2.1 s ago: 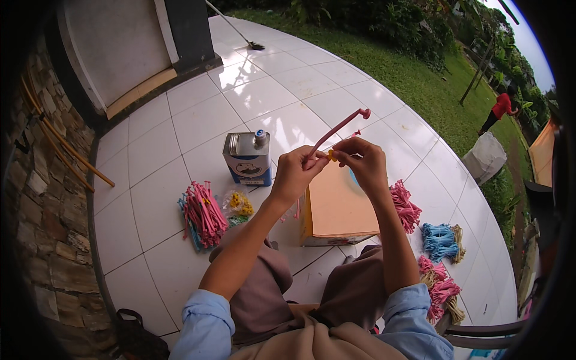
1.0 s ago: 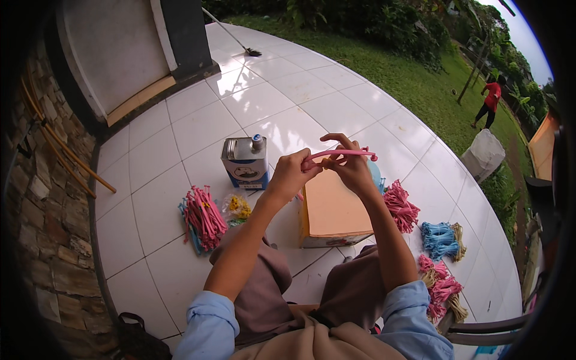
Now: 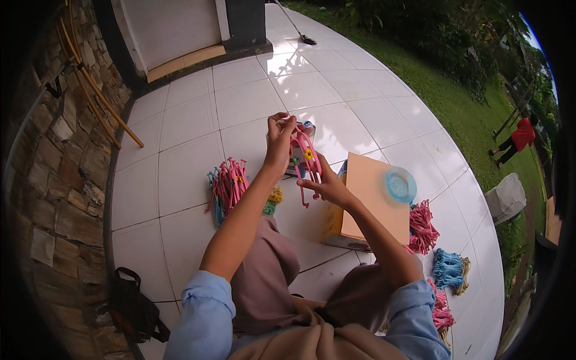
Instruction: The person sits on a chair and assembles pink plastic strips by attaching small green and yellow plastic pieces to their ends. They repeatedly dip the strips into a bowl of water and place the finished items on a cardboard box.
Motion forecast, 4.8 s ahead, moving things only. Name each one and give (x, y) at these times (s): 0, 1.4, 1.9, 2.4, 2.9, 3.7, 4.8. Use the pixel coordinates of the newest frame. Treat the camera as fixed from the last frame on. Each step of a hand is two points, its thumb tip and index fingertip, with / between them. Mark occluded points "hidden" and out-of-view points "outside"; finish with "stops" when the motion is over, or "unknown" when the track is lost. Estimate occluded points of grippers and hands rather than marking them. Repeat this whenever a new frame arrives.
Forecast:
ribbed peach foam sheet: (311, 303) (311, 303) (311, 303) (311, 303) (311, 303) (311, 303) (296, 325)
left hand: (296, 117)/(289, 113) (334, 189)/(331, 170) (349, 245)/(348, 240) (348, 226)/(349, 230) (323, 197)/(318, 199) (230, 285)/(232, 282) (264, 309)/(250, 301)
right hand: (306, 174)/(313, 151) (334, 200)/(332, 193) (360, 244)/(360, 227) (397, 238)/(397, 230) outside unknown

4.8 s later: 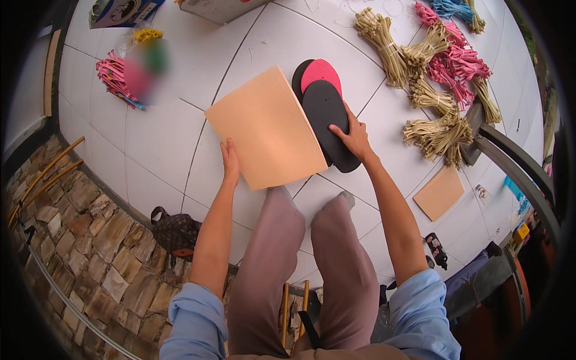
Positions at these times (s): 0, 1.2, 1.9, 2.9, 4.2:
ribbed peach foam sheet: (267, 130) (241, 156) (284, 129) (291, 94) (291, 94)
stack of black and pink sandal soles: (327, 115) (291, 121) (297, 58) stops
left hand: (230, 136)/(224, 138) (199, 166)/(213, 159) (258, 137)/(254, 132) (258, 289)/(250, 277) outside
right hand: (329, 127)/(345, 102) (311, 161)/(316, 141) (311, 129)/(331, 106) (395, 279)/(405, 273) outside

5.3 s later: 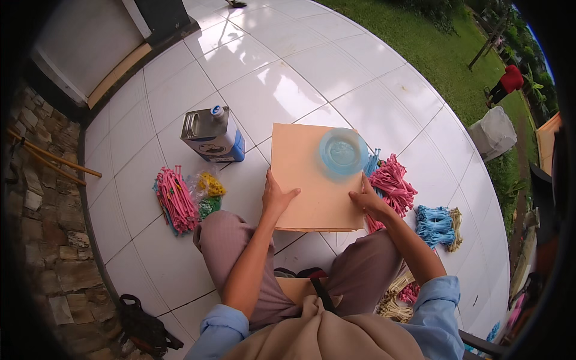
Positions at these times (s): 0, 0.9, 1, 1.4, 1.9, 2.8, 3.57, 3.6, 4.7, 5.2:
cardboard box with peach top: (317, 179) (310, 160) stops
tied bundle of pink straps: (375, 220) (362, 205) (361, 209) (379, 204) (382, 202) (382, 203) (386, 204) (387, 204) (382, 208) (367, 209)
thin white string: hidden hidden hidden (379, 200) (382, 200) (382, 204) (383, 203) (383, 202) hidden (405, 218)
left hand: (298, 189)/(269, 166) (363, 220)/(363, 213) (355, 225)/(354, 219) (369, 191)/(372, 198) (381, 206)/(380, 197) (382, 210)/(377, 193) (384, 210)/(384, 192) (384, 210)/(383, 191) (384, 203)/(378, 216) (376, 194)/(365, 208)
right hand: (350, 191)/(360, 171) (367, 217)/(372, 204) (362, 221)/(369, 207) (379, 206)/(389, 198) (388, 204)/(393, 196) (383, 209)/(386, 212) (408, 202)/(403, 208) (408, 202)/(403, 208) (393, 206)/(388, 215) (400, 219)/(393, 226)

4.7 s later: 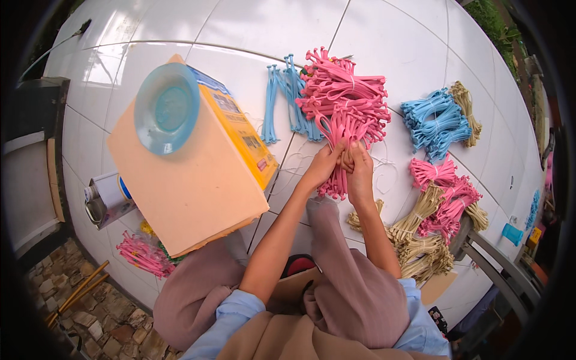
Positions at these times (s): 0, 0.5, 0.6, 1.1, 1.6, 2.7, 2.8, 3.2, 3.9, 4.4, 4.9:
tied bundle of pink straps: (340, 148) (324, 148) (330, 147) (330, 154) (327, 155) (320, 154) (321, 154) (322, 152) (325, 138) (327, 134) (321, 138)
thin white string: hidden (381, 160) (369, 161) hidden hidden hidden hidden hidden hidden hidden hidden
left hand: (342, 137)/(344, 153) (326, 123)/(324, 142) (328, 125)/(328, 132) (322, 135)/(329, 131) (312, 136)/(335, 138) (309, 132)/(328, 150) (311, 136)/(328, 153) (314, 138)/(323, 133) (321, 149)/(296, 128) (329, 136)/(326, 118) (316, 139)/(316, 129)
right hand: (355, 142)/(352, 160) (371, 167)/(365, 181) (362, 163)/(360, 166) (337, 155)/(341, 151) (339, 156)/(340, 151) (360, 140)/(358, 144) (363, 138)/(357, 144) (337, 159)/(342, 143) (343, 143)/(354, 132) (347, 145)/(352, 148) (345, 149)/(348, 138)

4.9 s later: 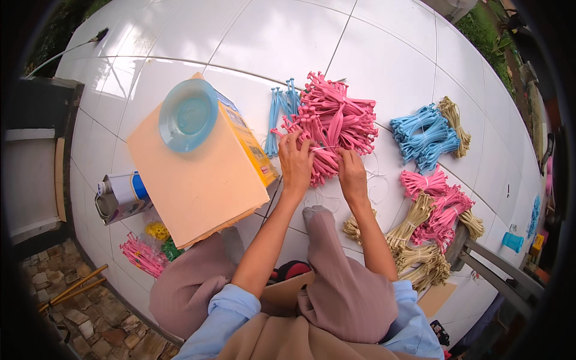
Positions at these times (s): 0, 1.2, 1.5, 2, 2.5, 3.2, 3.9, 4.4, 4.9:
pink plastic sandal strap: hidden (159, 233) (160, 224) (144, 247) (139, 242) (199, 240) (285, 213) (187, 255) (181, 246)
left hand: (313, 152)/(312, 142) (167, 234)/(159, 217) (166, 230)/(160, 210) (143, 245)/(139, 228) (138, 249)/(131, 236) (183, 259)/(193, 242) (113, 234)/(131, 200) (93, 267)/(114, 225) (125, 259)/(110, 225)
right hand: (338, 160)/(340, 150) (190, 193)/(224, 189) (166, 230)/(166, 219) (164, 223)/(155, 215) (150, 228)/(139, 196) (189, 180)/(186, 208) (249, 199)/(273, 181) (198, 235)/(203, 193) (207, 232)/(196, 213)

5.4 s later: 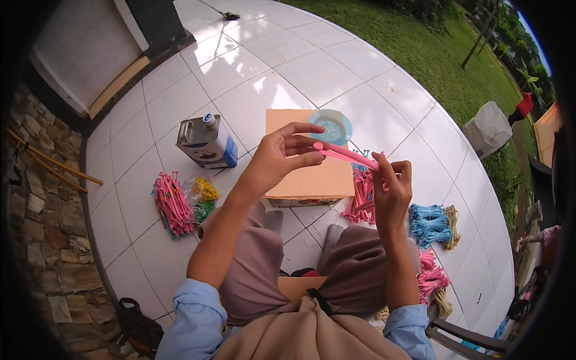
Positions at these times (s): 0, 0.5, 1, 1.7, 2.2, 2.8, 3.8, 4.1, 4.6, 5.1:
pink plastic sandal strap: (369, 164) (372, 174) (374, 165) (349, 145) (352, 172) (359, 179) (360, 173) (357, 165) (350, 156) (350, 157)
left hand: (321, 152)/(320, 128) (301, 141)/(299, 124) (323, 156)/(314, 151) (317, 155)/(310, 151) (314, 179)/(306, 173) (315, 190)/(309, 187) (318, 156)/(314, 146) (327, 169)/(322, 163) (312, 169)/(321, 161) (309, 169)/(323, 159)
right hand: (374, 172)/(376, 155) (394, 156)/(380, 163) (372, 170)/(386, 156) (346, 140)/(356, 140) (348, 170)/(356, 168) (357, 171)/(364, 171) (366, 152)/(362, 158) (356, 152)/(356, 159) (349, 156)/(353, 150) (350, 154)/(351, 150)

